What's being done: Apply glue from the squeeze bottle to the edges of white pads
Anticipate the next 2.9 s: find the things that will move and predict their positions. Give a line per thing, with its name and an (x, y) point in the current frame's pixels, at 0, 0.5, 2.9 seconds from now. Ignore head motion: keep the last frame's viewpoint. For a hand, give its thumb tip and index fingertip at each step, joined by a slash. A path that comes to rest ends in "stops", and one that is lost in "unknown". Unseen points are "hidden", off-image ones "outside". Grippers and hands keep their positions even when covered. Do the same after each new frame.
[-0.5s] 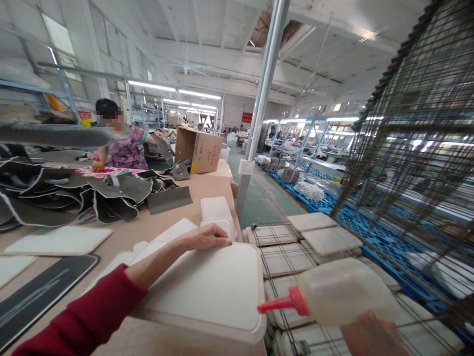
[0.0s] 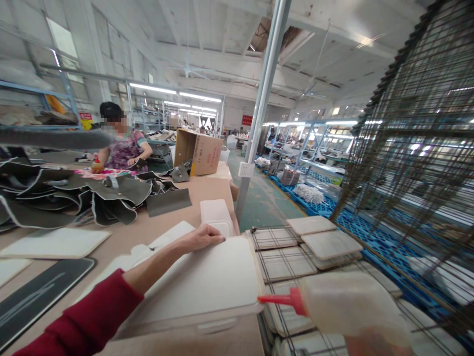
translucent glue squeeze bottle with red nozzle: hidden (335, 280) (298, 290)
left hand: (229, 239)/(213, 246) (225, 234)/(218, 243) (222, 230)/(218, 234)

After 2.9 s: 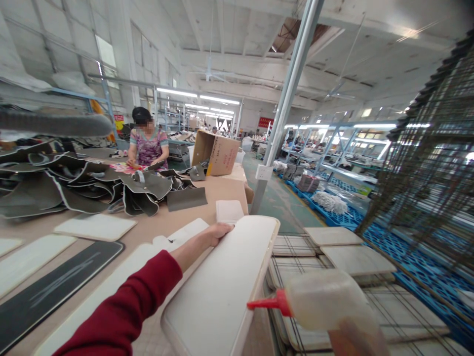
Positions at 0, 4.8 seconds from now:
translucent glue squeeze bottle with red nozzle: (320, 300) (366, 274)
white rounded pad: (222, 282) (229, 264)
left hand: (240, 229)/(235, 233) (244, 243)/(249, 235)
right hand: (341, 314)/(335, 296) (386, 281)/(366, 262)

